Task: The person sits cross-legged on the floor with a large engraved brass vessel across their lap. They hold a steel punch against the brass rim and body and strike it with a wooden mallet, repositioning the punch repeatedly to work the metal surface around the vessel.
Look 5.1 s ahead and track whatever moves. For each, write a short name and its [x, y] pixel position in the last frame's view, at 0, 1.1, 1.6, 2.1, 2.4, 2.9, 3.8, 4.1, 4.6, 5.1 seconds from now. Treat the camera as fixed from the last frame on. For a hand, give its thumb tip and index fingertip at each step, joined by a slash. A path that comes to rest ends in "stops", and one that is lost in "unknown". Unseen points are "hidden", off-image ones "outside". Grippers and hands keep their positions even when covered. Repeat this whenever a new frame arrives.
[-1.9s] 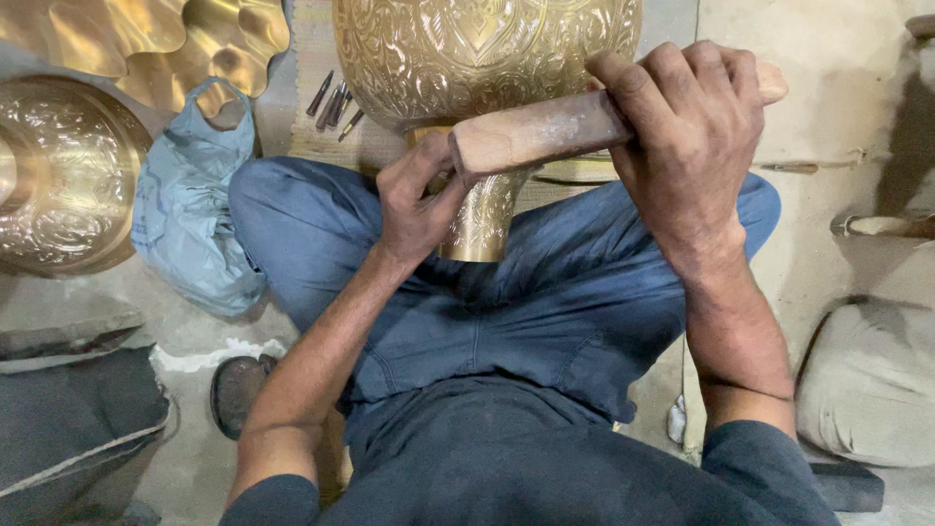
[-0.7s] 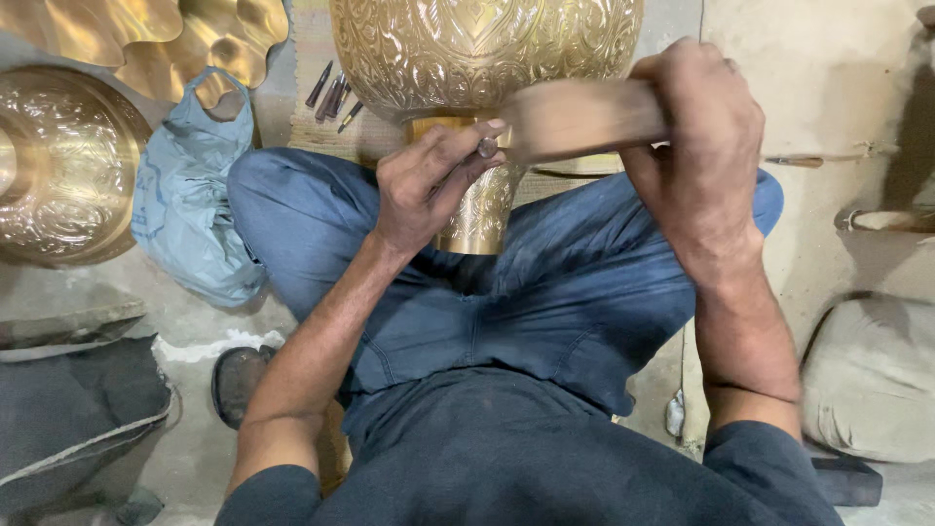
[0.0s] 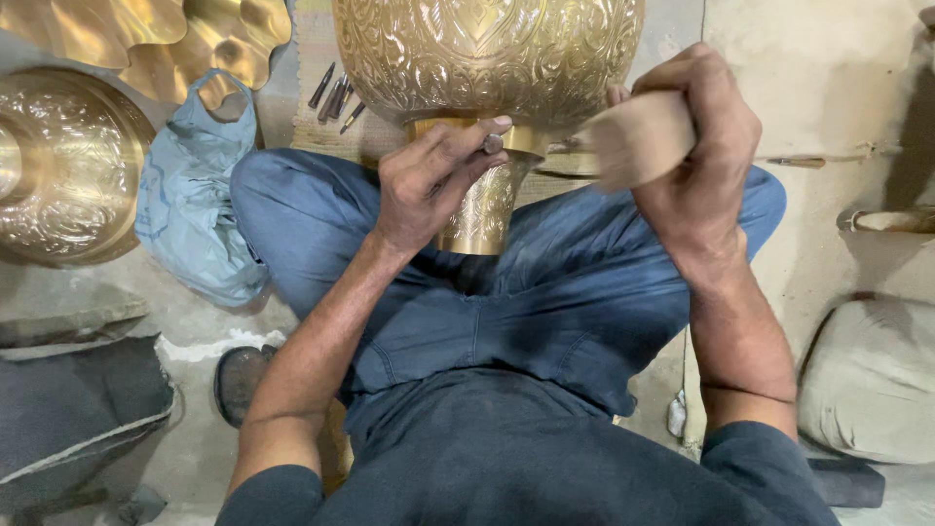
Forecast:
wooden mallet: [657, 131] [623, 117] [616, 122] [635, 133] [644, 136] [652, 135] [657, 120] [646, 120] [664, 102] [630, 126]
steel punch: [491, 146] [497, 146] hidden hidden hidden hidden hidden hidden [509, 152] [506, 140]
left hand: [490, 163]/[488, 124] [497, 169]/[496, 124] [494, 164]/[493, 132] [498, 165]/[505, 137] [492, 162]/[509, 136] [494, 165]/[509, 139] [502, 162]/[507, 133] [498, 162]/[513, 131] [503, 171]/[515, 123] [501, 158]/[509, 129]
right hand: [619, 104]/[654, 97] [633, 128]/[644, 93] [640, 134]/[637, 105] [642, 130]/[646, 110] [645, 132]/[646, 109] [645, 117]/[652, 109] [644, 109]/[654, 105] [644, 123]/[649, 105] [646, 117]/[653, 96] [661, 149]/[652, 112]

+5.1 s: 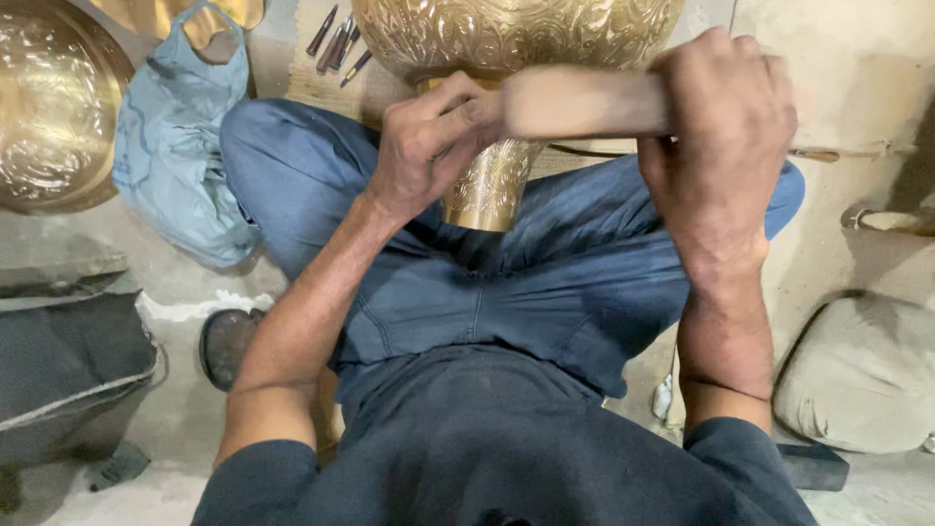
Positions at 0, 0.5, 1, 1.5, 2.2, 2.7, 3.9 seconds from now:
wooden mallet: [643, 102] [654, 82] [689, 36] [729, 41] [656, 48] [643, 44] [648, 50]
steel punch: [513, 108] [510, 94] [508, 80] [512, 81] hidden hidden hidden
left hand: [506, 127]/[517, 97] [510, 107]/[511, 82] [521, 93]/[512, 54] [517, 101]/[516, 62] [516, 104]/[509, 70] [514, 92]/[511, 59] [499, 95]/[498, 72]
right hand: [671, 129]/[668, 89] [675, 118]/[680, 64] [707, 69]/[714, 26] [721, 84]/[716, 34] [705, 81]/[692, 23] [700, 54]/[690, 10] [708, 94]/[709, 32]

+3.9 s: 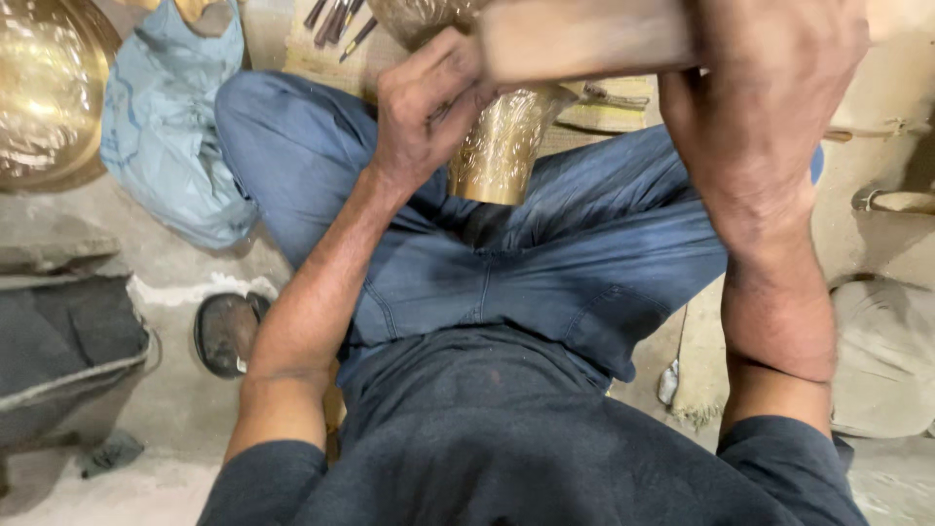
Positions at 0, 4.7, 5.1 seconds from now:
wooden mallet: [650, 32] [780, 26] [670, 44]
steel punch: hidden [447, 112] [497, 93]
left hand: [499, 79]/[497, 54] [453, 124]/[454, 85] [515, 131]/[511, 78]
right hand: [710, 78]/[712, 13] [719, 8]/outside [697, 87]/[724, 21]

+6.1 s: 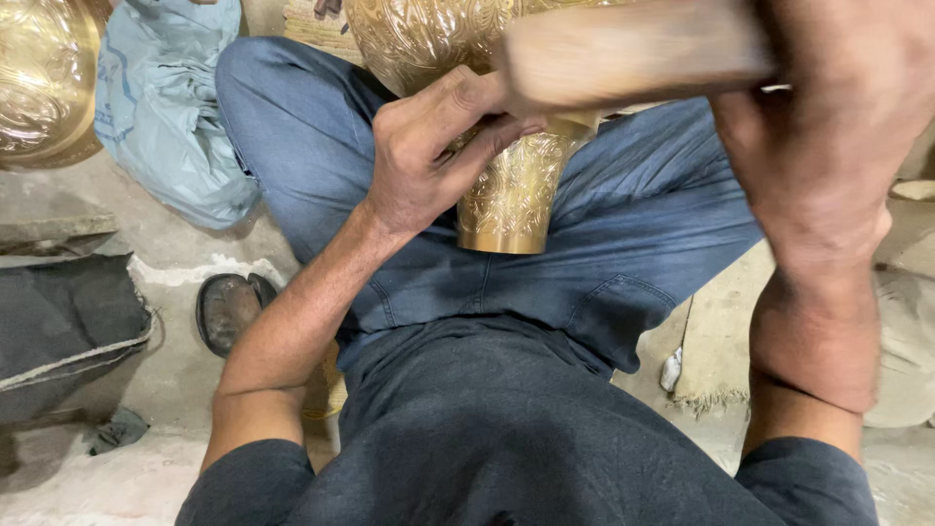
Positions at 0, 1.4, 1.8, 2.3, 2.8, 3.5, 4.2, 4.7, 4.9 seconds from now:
wooden mallet: [694, 51] [732, 56] [730, 47] [848, 47] [839, 53] [815, 63] [820, 76] [801, 64] [838, 87]
steel punch: hidden [542, 98] [544, 96] [543, 97] [545, 103] [549, 108] [554, 107] stops
left hand: [534, 131]/[526, 90] [540, 130]/[536, 81] [537, 128]/[532, 79] [542, 128]/[540, 74] [528, 129]/[540, 79] [533, 135]/[550, 81] [534, 130]/[553, 85] [549, 136]/[564, 83] [537, 134]/[552, 90]
right hand: [744, 92]/[763, 32] [795, 75]/[809, 39] [805, 79]/[819, 45] [787, 87]/[833, 45] [750, 88]/[774, 40] [739, 99]/[779, 29] [765, 105]/[757, 75] [770, 96]/[761, 75] [772, 102]/[758, 77]

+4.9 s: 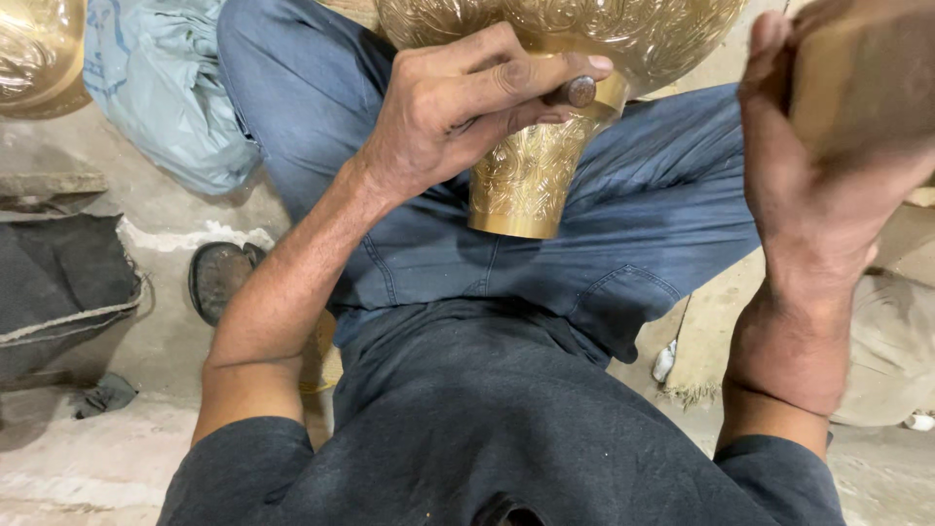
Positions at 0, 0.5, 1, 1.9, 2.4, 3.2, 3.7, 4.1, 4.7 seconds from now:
wooden mallet: [862, 85] [790, 64] [727, 69] [814, 98] [744, 59] [714, 88] [707, 110] [688, 97] [684, 22]
steel punch: [574, 92] [572, 95] [557, 97] [569, 98] [561, 95] [545, 103] [535, 107] [521, 103] [486, 78]
left hand: [548, 115]/[569, 69] [550, 122]/[575, 72] [543, 113]/[563, 70] [539, 120]/[563, 74] [538, 116]/[560, 74] [524, 117]/[560, 69] [515, 118]/[540, 88] [518, 112]/[538, 77] [522, 101]/[492, 69]
right hand: [792, 97]/[782, 69] [776, 96]/[775, 73] [763, 95]/[807, 21] [767, 78]/[783, 53] [748, 72]/[768, 39] [712, 85]/[743, 31] [721, 97]/[737, 79] [709, 110]/[721, 77] [724, 69]/[732, 20]

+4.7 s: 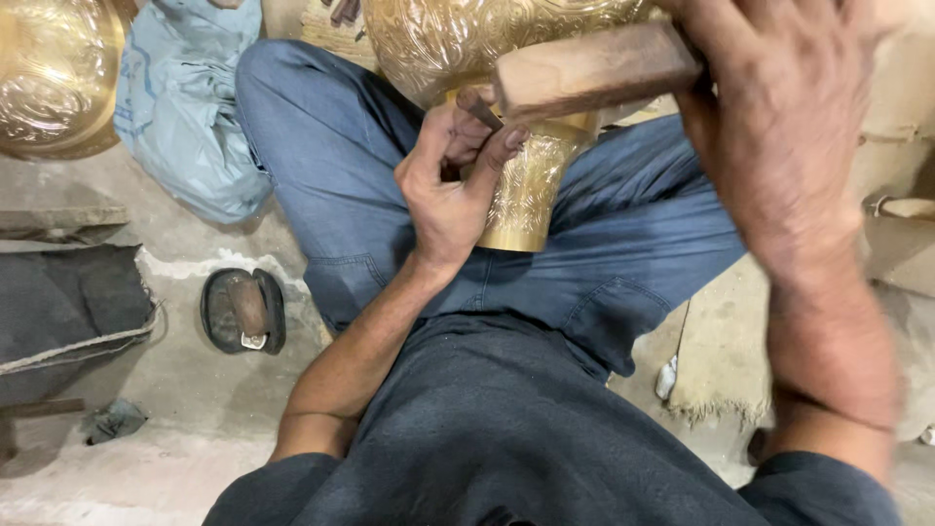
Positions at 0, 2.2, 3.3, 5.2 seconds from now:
wooden mallet: [665, 56] hidden hidden [631, 56]
steel punch: [482, 111] [498, 102] [497, 96] [504, 109]
left hand: [516, 131]/[487, 103] [518, 136]/[496, 97] [521, 133]/[497, 81] [523, 128]/[504, 84]
right hand: [705, 96]/[708, 52] [675, 42]/[699, 30] unknown

